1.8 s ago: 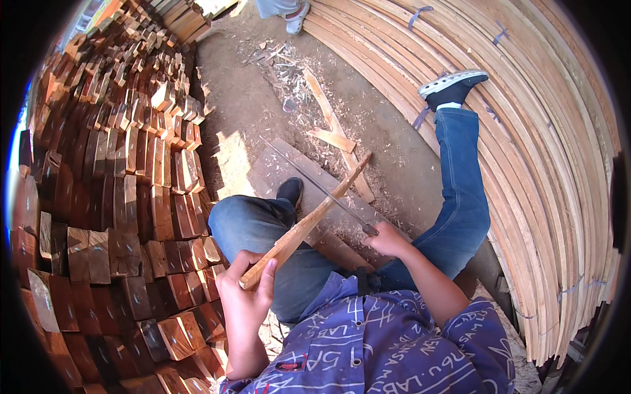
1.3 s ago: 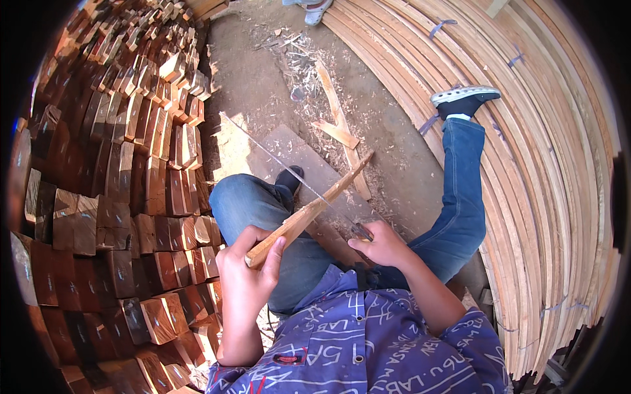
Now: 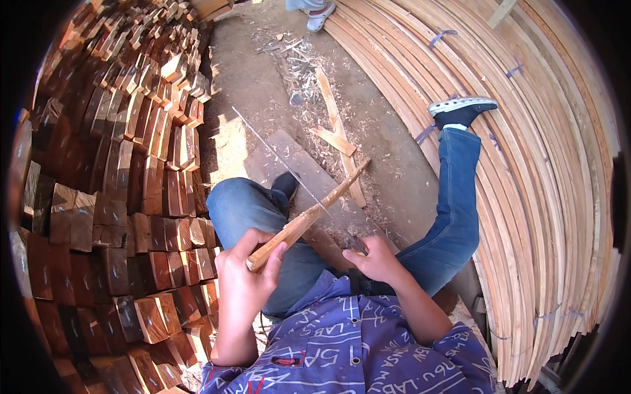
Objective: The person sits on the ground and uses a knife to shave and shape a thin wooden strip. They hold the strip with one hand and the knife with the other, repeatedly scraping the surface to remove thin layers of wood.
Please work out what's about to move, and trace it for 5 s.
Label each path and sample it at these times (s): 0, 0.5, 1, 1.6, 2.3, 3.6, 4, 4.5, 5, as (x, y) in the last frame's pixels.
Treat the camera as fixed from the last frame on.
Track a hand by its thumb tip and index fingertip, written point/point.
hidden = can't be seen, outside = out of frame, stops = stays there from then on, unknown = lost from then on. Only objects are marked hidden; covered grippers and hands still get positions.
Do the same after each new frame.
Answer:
carved wooden strip: (312, 215) (307, 212) (308, 211) (312, 207) (311, 209) (315, 203) (320, 201) (324, 201) (325, 198)
long machete knife: (304, 187) (322, 184) (322, 177) (317, 184) (298, 185) (290, 186) (316, 176) (284, 188) (320, 175)
left hand: (280, 246)/(271, 245) (270, 244)/(263, 241) (274, 240)/(266, 237) (265, 238)/(258, 235) (262, 244)/(255, 243) (265, 236)/(259, 230) (267, 234)/(258, 232) (273, 235)/(266, 229) (268, 231)/(260, 225)
right hand: (345, 252)/(351, 250) (352, 242)/(359, 244) (354, 232)/(360, 237) (352, 234)/(354, 235) (347, 234)/(349, 232) (340, 242)/(347, 237) (352, 229)/(354, 228) (339, 248)/(343, 239) (343, 230)/(351, 228)

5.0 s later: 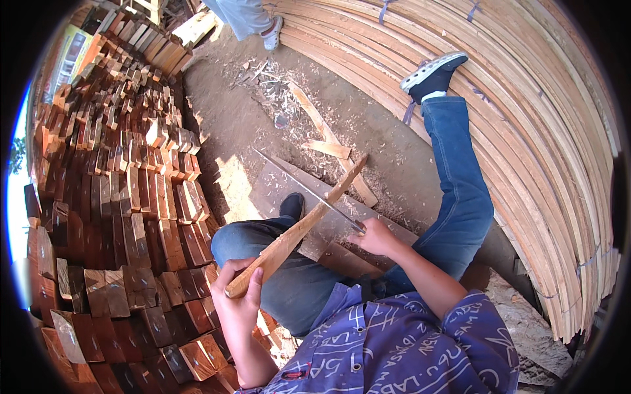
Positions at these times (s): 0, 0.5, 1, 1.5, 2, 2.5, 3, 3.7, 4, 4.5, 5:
carved wooden strip: (304, 225) (300, 227) (303, 230) (269, 234) (262, 219) (256, 210) (271, 216) (283, 228) (293, 225) stops
long machete knife: (313, 193) (330, 193) (343, 188) (359, 184) (389, 190) (383, 193) (347, 166) (273, 205) (281, 203) (276, 184) (298, 195)
left hand: (259, 269)/(252, 265) (253, 271)/(247, 268) (260, 273)/(255, 271) (224, 257)/(220, 237) (201, 252)/(205, 237) (211, 241)/(204, 230) (237, 239)/(227, 247) (245, 262)/(241, 272) (256, 261)/(252, 274) (251, 262)/(248, 273) (251, 268)/(249, 279)
right hand: (349, 239)/(358, 234) (368, 232)/(376, 232) (372, 231)/(378, 229) (373, 224)/(380, 226) (383, 213)/(388, 218) (380, 217)/(385, 221) (359, 231)/(369, 233) (327, 259)/(339, 256) (339, 254)/(345, 247) (334, 250)/(345, 249) (345, 246)/(349, 243)

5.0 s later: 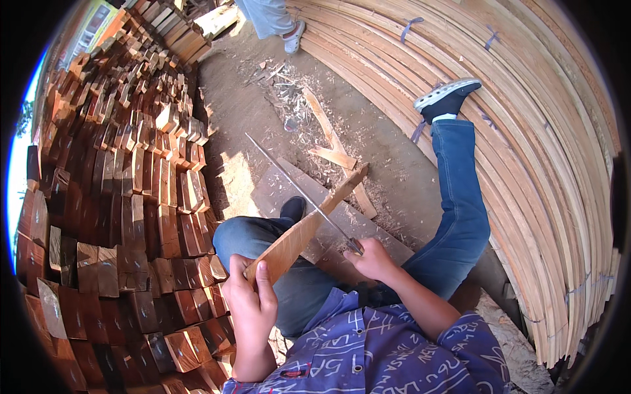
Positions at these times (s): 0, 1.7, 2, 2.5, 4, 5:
carved wooden strip: (310, 223) (299, 226) (299, 224) (296, 231) (309, 221) (300, 227)
long machete knife: (307, 197) (304, 202) (270, 218) (280, 216) (365, 178) (249, 213)
left hand: (259, 260)/(255, 271) (254, 265)/(247, 275) (247, 263)/(242, 271) (240, 270)/(237, 277) (255, 261)/(248, 274) (241, 264)/(237, 276)
right hand: (346, 251)/(350, 250) (342, 266)/(345, 262) (331, 260)/(335, 255) (331, 260)/(336, 257) (366, 238)/(374, 245) (321, 258)/(325, 256)

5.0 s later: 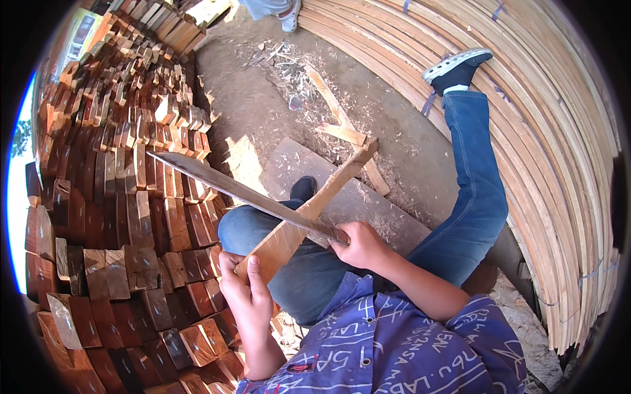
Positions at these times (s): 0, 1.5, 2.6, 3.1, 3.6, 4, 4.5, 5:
carved wooden strip: (309, 212) (306, 209) (316, 207) (322, 213) (340, 215) (341, 211) (335, 211) (335, 217)
long machete knife: (254, 199) (298, 181) (304, 180) (333, 177) (289, 184) (310, 182) (305, 192) (271, 208)
left hand: (247, 256)/(244, 269) (243, 254)/(241, 266) (255, 252)/(244, 265) (271, 260)/(261, 272) (312, 267)/(297, 277) (308, 271)/(293, 279) (294, 267)/(277, 280) (292, 272)/(278, 282)
right hand: (333, 242)/(337, 239) (344, 232)/(347, 229) (344, 235)/(348, 232) (369, 227)/(374, 228) (357, 240)/(365, 238) (362, 251)/(370, 252) (357, 253)/(364, 250) (349, 253)/(353, 247)

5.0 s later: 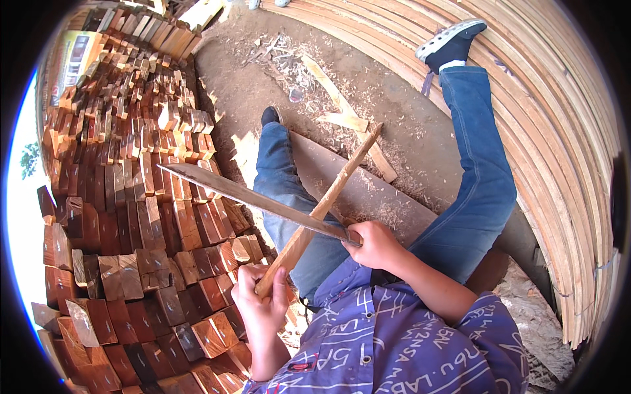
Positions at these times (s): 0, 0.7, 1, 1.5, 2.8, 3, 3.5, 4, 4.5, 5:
carved wooden strip: (320, 211) (316, 216) (326, 224) (319, 218) (314, 218) stops
long machete knife: (266, 204) (258, 157) (303, 194) (311, 187) (242, 230) (271, 209) (281, 204) (272, 207) (272, 205) (277, 203)
left hand: (280, 267)/(266, 276) (266, 273)/(258, 273) (290, 281)/(280, 286) (273, 284)/(272, 293) (272, 280)/(270, 265) (268, 280)/(269, 266) (258, 275)/(264, 263) (261, 275)/(265, 262) (254, 273)/(261, 261) (259, 277)/(262, 263)
right hand: (345, 244)/(350, 238) (341, 254)/(356, 264) (360, 233)/(373, 244) (360, 225)/(373, 233) (321, 257)/(344, 258) (332, 242)/(352, 252) (336, 235)/(354, 243) (326, 237)/(347, 245) (326, 234)/(344, 240) (329, 233)/(349, 240)

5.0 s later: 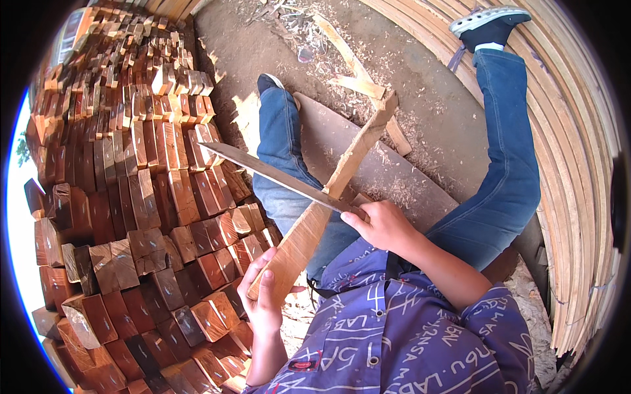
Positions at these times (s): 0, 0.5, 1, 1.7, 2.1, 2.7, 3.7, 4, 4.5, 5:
long machete knife: (286, 179) (350, 150) (290, 176) (288, 179) (293, 176) (335, 147) (297, 159) (250, 192) (272, 175) (295, 156)
left hand: (266, 270)/(268, 251) (261, 268)/(264, 259) (265, 271)/(265, 265) (258, 267)/(258, 261) (254, 268)/(256, 263) (257, 269)/(259, 266) (254, 264)/(257, 260) stops
right hand: (345, 217)/(365, 224) (387, 193)/(398, 204) (351, 215)/(372, 221) (347, 217)/(368, 222) (351, 211)/(372, 217) (379, 188)/(389, 198) (355, 201)/(371, 209) (334, 221)/(356, 226) (345, 214)/(364, 220) (359, 203)/(372, 215)

